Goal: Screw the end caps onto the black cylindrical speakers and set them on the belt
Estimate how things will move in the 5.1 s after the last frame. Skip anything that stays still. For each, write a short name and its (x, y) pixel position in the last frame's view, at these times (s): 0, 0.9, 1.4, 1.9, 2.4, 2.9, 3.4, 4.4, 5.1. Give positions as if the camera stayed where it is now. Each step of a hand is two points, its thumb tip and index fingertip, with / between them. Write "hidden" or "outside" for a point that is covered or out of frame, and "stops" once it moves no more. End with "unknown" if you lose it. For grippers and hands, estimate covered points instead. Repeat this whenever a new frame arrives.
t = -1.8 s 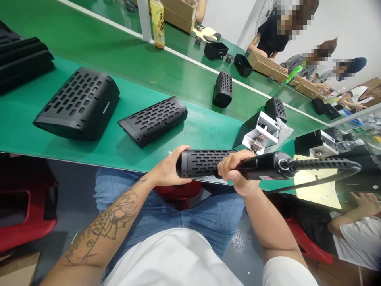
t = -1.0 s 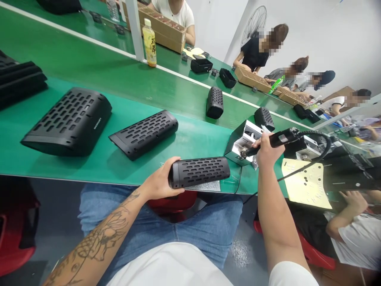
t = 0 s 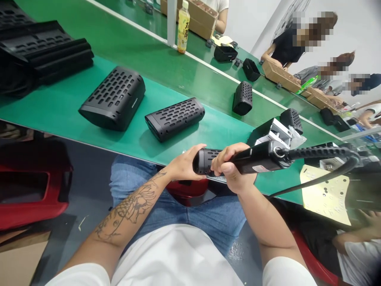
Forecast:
black corded electric screwdriver: (255, 158) (295, 167) (308, 141) (332, 173) (303, 164) (299, 166) (303, 164) (308, 169) (275, 164)
black perforated speaker: (213, 161) (220, 165) (228, 166) (231, 159) (229, 159) (227, 158) (228, 158) (229, 161) (223, 161)
left hand: (205, 178)/(206, 147) (206, 186)/(192, 157) (224, 189)/(245, 182) (217, 173)/(230, 150) (219, 173)/(231, 150) (219, 173)/(232, 151) (220, 174)/(231, 151) (201, 174)/(203, 139) (202, 174)/(204, 143)
right hand: (220, 166)/(224, 160) (272, 169)/(257, 156) (298, 129)/(293, 137) (314, 165)/(304, 163) (278, 160)/(277, 161) (268, 167)/(269, 168) (281, 161)/(278, 161) (289, 177)/(271, 161) (241, 168)/(247, 165)

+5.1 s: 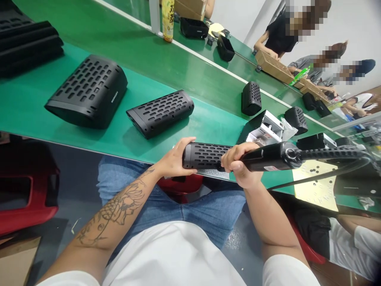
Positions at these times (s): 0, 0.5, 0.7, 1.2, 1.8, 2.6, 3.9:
black corded electric screwdriver: (264, 158) (263, 159) (302, 133) (308, 141) (241, 147) (233, 158) (309, 148)
black perforated speaker: (211, 156) (212, 156) (216, 155) (216, 156) (202, 157) (198, 157) (238, 90)
left hand: (194, 171)/(195, 139) (193, 171)/(194, 139) (194, 171)/(194, 140) (195, 172)/(196, 140) (196, 171)/(198, 138) (197, 172)/(198, 143) (173, 126)/(172, 93)
right hand: (228, 163)/(237, 160) (233, 162)/(237, 158) (277, 122)/(276, 129) (300, 127)/(293, 134) (211, 156)/(215, 147) (195, 175)/(202, 162) (302, 138)/(291, 141)

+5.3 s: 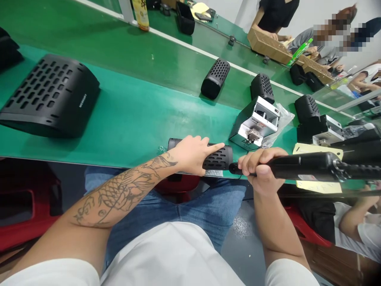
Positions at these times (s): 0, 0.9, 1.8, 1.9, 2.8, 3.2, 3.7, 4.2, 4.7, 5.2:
black corded electric screwdriver: (289, 167) (314, 122) (266, 162) (256, 156) (249, 157) (295, 120) (301, 165) (210, 152) (205, 159) (310, 121)
black perforated speaker: (201, 155) (208, 149) (188, 157) (184, 159) (189, 156) (196, 155) (190, 158) (160, 165) (162, 168) (195, 164)
left hand: (205, 171)/(222, 145) (204, 167)/(216, 139) (183, 171)/(178, 137) (184, 171)/(179, 137) (182, 172)/(178, 140) (182, 172)/(176, 142) (185, 171)/(178, 140) (188, 171)/(181, 139) (188, 170)/(181, 139) (194, 196)/(179, 181)
right hand: (257, 165)/(260, 164) (290, 111)/(289, 119) (248, 176)/(236, 157) (235, 169)/(231, 153) (216, 170)/(224, 158) (285, 104)/(284, 116) (286, 169)/(263, 152) (165, 169)/(189, 158) (159, 182)/(183, 165) (279, 109)/(276, 116)

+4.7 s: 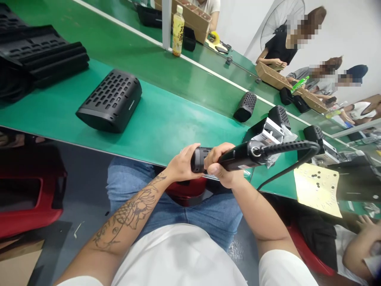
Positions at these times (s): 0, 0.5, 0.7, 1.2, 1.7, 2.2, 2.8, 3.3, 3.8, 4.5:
black corded electric screwdriver: (237, 157) (313, 139) (299, 139) (324, 159) (295, 162) (288, 163) (307, 140) (318, 155) (275, 155) (264, 163)
black perforated speaker: (207, 160) (220, 164) (220, 168) (221, 154) (219, 155) (219, 155) (221, 157) (226, 155) (219, 157) (220, 158)
left hand: (203, 173)/(201, 144) (204, 199)/(198, 180) (207, 210)/(234, 210) (215, 170)/(229, 150) (215, 168)/(230, 151) (216, 169)/(230, 151) (224, 173)/(229, 151) (200, 174)/(201, 142) (200, 174)/(202, 146) (199, 175)/(201, 147)
right hand: (206, 169)/(214, 162) (291, 128)/(286, 133) (290, 126)/(288, 134) (303, 149)/(297, 151) (269, 158)/(270, 160) (260, 162)/(264, 165) (300, 129)/(296, 135) (308, 147)/(297, 148) (255, 158)/(251, 158) (234, 170)/(236, 167)

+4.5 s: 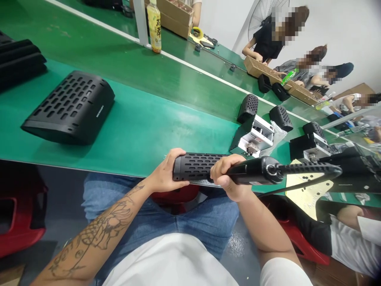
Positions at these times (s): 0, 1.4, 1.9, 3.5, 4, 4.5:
black corded electric screwdriver: (249, 172) (232, 165) (226, 174) (305, 151) (344, 201) (291, 180)
black perforated speaker: (201, 168) (190, 171) (187, 170) (217, 95) stops
black perforated speaker: (71, 107) (71, 107) (71, 107) (80, 109) (205, 166) (205, 165)
left hand: (187, 183)/(185, 153) (193, 184)/(192, 153) (193, 184)/(192, 155) (114, 98)/(79, 79) (203, 179)/(223, 159) (206, 181)/(224, 161)
right hand: (214, 184)/(220, 177) (193, 180)/(204, 167) (184, 195)/(195, 181) (293, 142)/(283, 145) (301, 189)/(297, 184) (263, 174)/(265, 175)

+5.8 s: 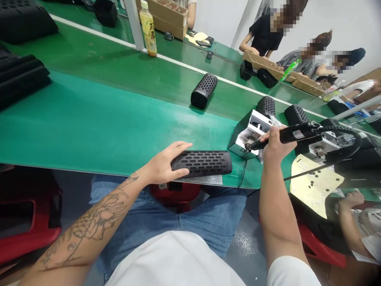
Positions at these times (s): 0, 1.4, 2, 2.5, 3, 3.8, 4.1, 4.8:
black corded electric screwdriver: (286, 135) (242, 167) (287, 125) (301, 149) (221, 162) (206, 171) (294, 138) (305, 147)
black perforated speaker: (201, 163) (197, 164) (201, 164) (201, 164) (191, 167) (185, 168) (199, 172) (198, 158)
left hand: (189, 170)/(192, 145) (187, 181)/(183, 149) (184, 181)/(180, 151) (187, 181)/(181, 148) (191, 181)/(184, 148) (191, 180)/(183, 149) (192, 206)/(178, 187) (206, 173)/(216, 149)
right hand: (273, 122)/(272, 130) (207, 177)/(217, 172) (274, 112)/(275, 123) (288, 136)/(280, 141) (180, 173)/(199, 158) (159, 203)/(186, 176) (277, 126)/(270, 129) (285, 142)/(278, 143)

